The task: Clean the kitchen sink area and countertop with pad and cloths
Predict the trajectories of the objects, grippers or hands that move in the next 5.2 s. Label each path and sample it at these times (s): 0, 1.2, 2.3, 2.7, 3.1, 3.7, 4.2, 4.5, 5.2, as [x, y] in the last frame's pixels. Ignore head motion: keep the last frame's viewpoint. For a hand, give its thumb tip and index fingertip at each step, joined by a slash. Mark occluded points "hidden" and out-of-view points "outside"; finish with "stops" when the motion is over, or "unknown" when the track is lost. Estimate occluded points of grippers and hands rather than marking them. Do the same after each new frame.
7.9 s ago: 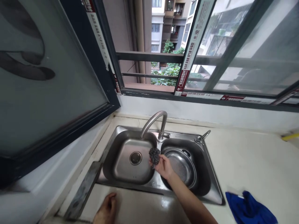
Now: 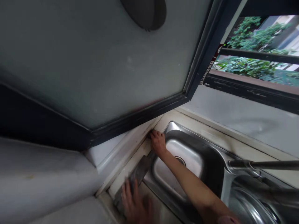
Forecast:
steel wool scouring pad: [150, 134] [121, 184] [128, 172] [148, 143] [136, 159] [151, 139] [150, 138] [151, 136] [120, 206]
dark gray rectangular stone slab: [134, 180] hidden hidden [162, 219] [161, 219] [162, 216] [162, 212] [163, 212] hidden
right hand: [153, 140]/[150, 138] [124, 187]/[122, 186] [129, 177]/[125, 172] [149, 149]/[147, 142] [138, 166]/[137, 159] [152, 143]/[151, 136] [152, 143]/[151, 136] [151, 142]/[152, 135] [122, 213]/[121, 207]

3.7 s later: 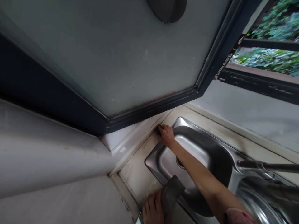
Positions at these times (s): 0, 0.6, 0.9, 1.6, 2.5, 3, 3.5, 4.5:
steel wool scouring pad: [158, 131] [158, 130] [159, 128] [129, 185] [141, 204] [121, 176] [131, 205] [130, 205]
dark gray rectangular stone slab: [165, 198] [166, 195] [166, 196] hidden [168, 205] [169, 208] [170, 206] [170, 203]
left hand: [164, 202]/[159, 191] [162, 201]/[158, 190] [163, 201]/[159, 190] [163, 209]/[159, 196] [168, 213]/[162, 202] [168, 214]/[163, 206] unknown
right hand: [159, 135]/[159, 128] [160, 134]/[158, 128] [159, 133]/[160, 127] [131, 190]/[130, 186] [145, 207]/[143, 202] [125, 183]/[123, 178] [133, 212]/[131, 209] [134, 210]/[131, 204]

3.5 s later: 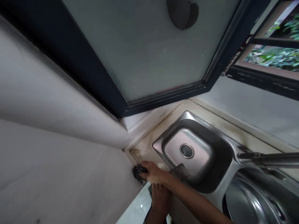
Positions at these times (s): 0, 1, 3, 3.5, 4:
steel wool scouring pad: [139, 172] [138, 173] [137, 139] [139, 137] [131, 145]
right hand: [141, 177]/[139, 175] [141, 176]/[139, 173] [138, 138]/[141, 139] [138, 139]/[140, 140] [132, 144]/[134, 145]

